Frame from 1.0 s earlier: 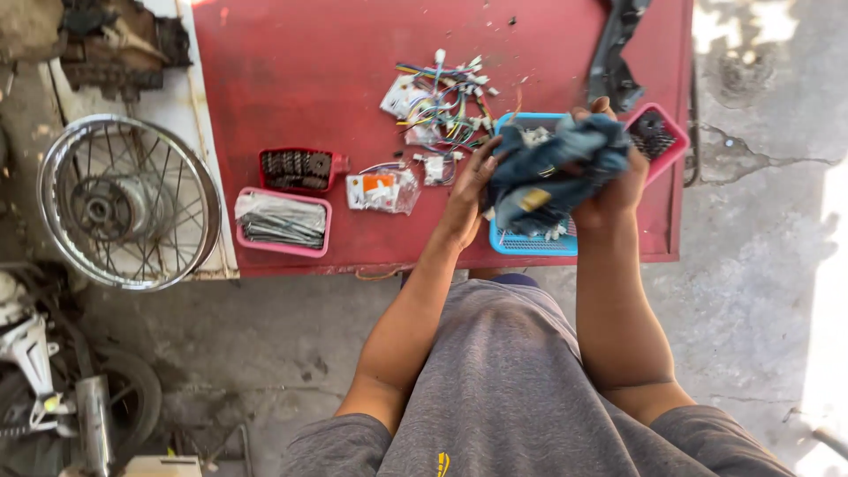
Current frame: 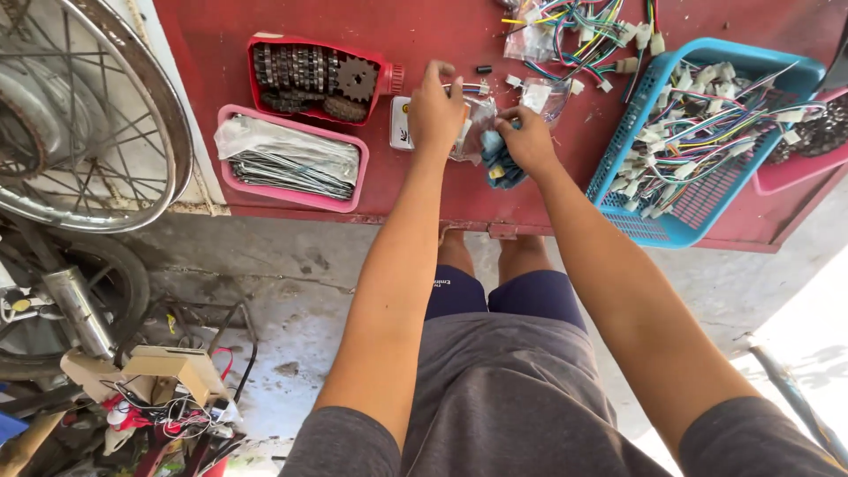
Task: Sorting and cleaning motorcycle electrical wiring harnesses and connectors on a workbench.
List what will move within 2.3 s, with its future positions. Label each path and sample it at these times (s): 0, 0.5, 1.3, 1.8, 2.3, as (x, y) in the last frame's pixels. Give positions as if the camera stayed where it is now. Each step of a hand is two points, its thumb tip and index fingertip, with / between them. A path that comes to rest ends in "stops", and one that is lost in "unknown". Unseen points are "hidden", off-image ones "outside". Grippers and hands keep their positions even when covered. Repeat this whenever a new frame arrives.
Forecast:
blue cleaning rag: (501, 156) (503, 140) (797, 373) outside outside
clear plastic parts packet with orange label: (470, 126) (484, 102) (582, 279) (547, 354) (547, 354)
left hand: (459, 76)/(451, 68) (465, 93)/(458, 87) (627, 322)/(616, 304) outside outside
right hand: (497, 121)/(502, 117) (539, 102)/(523, 106) outside outside outside

